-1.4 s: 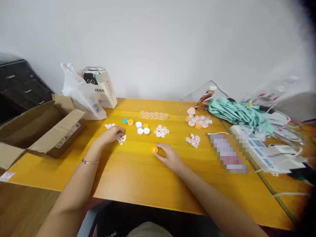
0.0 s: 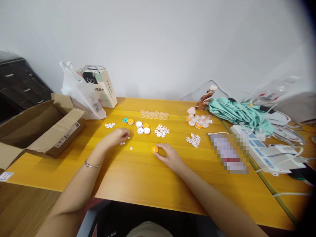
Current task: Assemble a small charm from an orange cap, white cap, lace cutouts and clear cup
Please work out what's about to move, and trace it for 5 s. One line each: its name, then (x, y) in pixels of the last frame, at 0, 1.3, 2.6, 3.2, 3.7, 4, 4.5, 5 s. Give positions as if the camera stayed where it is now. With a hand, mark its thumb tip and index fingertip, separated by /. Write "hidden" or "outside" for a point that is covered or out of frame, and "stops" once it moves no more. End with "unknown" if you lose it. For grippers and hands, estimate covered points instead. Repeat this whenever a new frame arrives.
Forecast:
left hand: (127, 137)/(129, 138) (152, 150)/(153, 151) (133, 152)/(133, 149) (147, 147)/(149, 147) (154, 153)/(156, 143) (155, 153)/(158, 147) stops

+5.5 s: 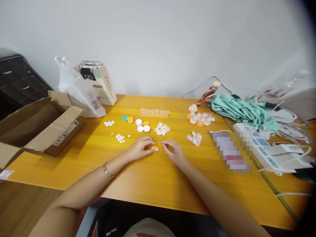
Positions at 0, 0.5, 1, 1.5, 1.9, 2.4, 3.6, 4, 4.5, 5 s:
orange cap: (155, 148) (156, 147) (158, 147) (158, 147) (158, 147) (158, 146) (162, 146) stops
white cap: (147, 128) (147, 128) (147, 128) (147, 128) (147, 128) (147, 128) (156, 142) (157, 143) (157, 145) (159, 147)
left hand: (156, 150)/(158, 146) (155, 147)/(157, 147) (156, 148)/(159, 147) (151, 148)/(155, 144) (154, 149)/(157, 147) (152, 143)/(155, 139) (154, 146)/(157, 139) (155, 147)/(159, 138) (155, 148)/(160, 141) (157, 151)/(162, 143)
right hand: (164, 145)/(160, 144) (156, 154)/(158, 142) (157, 152)/(157, 144) (159, 152)/(158, 143) (158, 152)/(158, 143) (159, 150)/(158, 142) (162, 151)/(163, 142) (162, 152)/(162, 143) stops

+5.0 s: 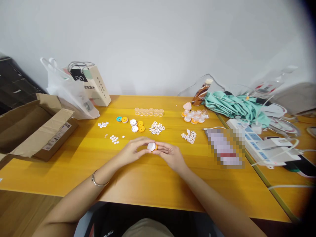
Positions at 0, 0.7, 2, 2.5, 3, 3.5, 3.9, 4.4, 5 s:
orange cap: (155, 147) (154, 150) (154, 147) (152, 148) (151, 150) (151, 150) (151, 152) (154, 151) (157, 153)
white cap: (152, 146) (151, 149) (152, 149) (149, 146) (151, 147) (151, 147) (148, 146) (142, 145) (144, 151)
left hand: (150, 151)/(155, 142) (150, 153)/(156, 146) (146, 153)/(151, 149) (149, 151)/(152, 142) (147, 146)/(149, 147) (148, 149)/(150, 148) (147, 150)/(147, 144) (141, 149)/(144, 131) (142, 159)/(146, 144)
right hand: (154, 152)/(153, 143) (153, 155)/(151, 146) (153, 155)/(153, 146) (152, 154)/(152, 143) (153, 150)/(150, 146) (154, 150)/(149, 146) (151, 157)/(150, 146) (157, 158)/(159, 143) (161, 162)/(164, 151)

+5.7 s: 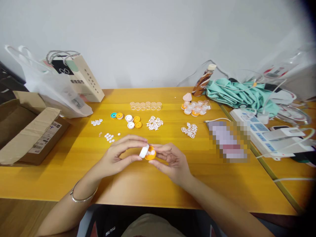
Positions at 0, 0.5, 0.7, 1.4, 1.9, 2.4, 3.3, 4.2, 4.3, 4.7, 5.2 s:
orange cap: (151, 154) (150, 156) (150, 156) (151, 157) (151, 155) (153, 149) (150, 150) (152, 146) (151, 147) (150, 150) (150, 152)
white cap: (144, 151) (145, 154) (146, 155) (147, 158) (147, 155) (149, 150) (147, 150) (132, 149) (131, 149) stops
small white bead: (153, 152) hidden hidden hidden hidden hidden hidden (153, 144) (152, 145) hidden hidden
left hand: (139, 158)/(147, 146) (138, 157)/(148, 148) (138, 159)/(149, 149) (139, 159)/(151, 153) (139, 159)/(152, 151) (143, 156)/(150, 145) (144, 155)/(150, 146) (139, 151)/(144, 144) (145, 152)/(148, 148) (148, 154)/(149, 154) (147, 154)/(149, 152)
right hand: (152, 165)/(156, 153) (150, 166)/(154, 154) (150, 165)/(153, 151) (150, 164)/(155, 155) (150, 160)/(152, 151) (153, 152)/(153, 140) (153, 149)/(151, 147) (156, 143)/(154, 144) (155, 145)/(153, 144) (150, 150)/(151, 150) (150, 149)/(153, 151)

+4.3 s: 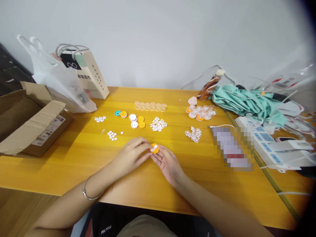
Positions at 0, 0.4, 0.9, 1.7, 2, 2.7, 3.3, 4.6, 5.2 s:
white cap: (135, 149) (133, 147) (133, 147) (133, 147) (135, 146) (141, 143) (147, 146) (150, 154) (146, 149)
left hand: (149, 153)/(152, 149) (151, 156)/(152, 155) (151, 156)/(152, 154) (151, 159)/(155, 154) (149, 155)/(152, 146) (138, 144)/(144, 133) (146, 152)/(150, 140) (148, 159)/(155, 155) (147, 153)/(152, 146)
right hand: (159, 146)/(157, 145) (154, 151)/(154, 152) (154, 151)/(156, 152) (158, 150)/(158, 146) (154, 157)/(154, 144) (153, 154)/(155, 143) (153, 156)/(156, 146) (150, 160)/(149, 147) (151, 151)/(154, 146)

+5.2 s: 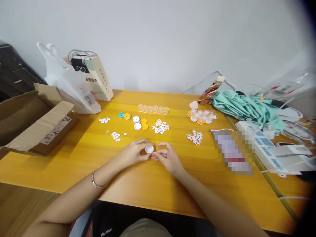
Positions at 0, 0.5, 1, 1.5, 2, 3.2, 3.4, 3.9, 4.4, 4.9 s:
white lace cutout: hidden hidden hidden hidden hidden (160, 136) (163, 133) (166, 142) (168, 133) (163, 137)
left hand: (150, 154)/(155, 147) (151, 150)/(156, 140) (155, 154)/(155, 136) (153, 151)/(155, 147) (149, 145)/(150, 145) stops
right hand: (154, 152)/(157, 148) (187, 134)/(191, 133) (183, 132)/(187, 134) (160, 145)/(161, 145) (162, 137)/(164, 136) (162, 138)/(159, 135) (164, 135)/(163, 132) (163, 136)/(162, 136) (167, 136)/(166, 128) (162, 137)/(159, 139)

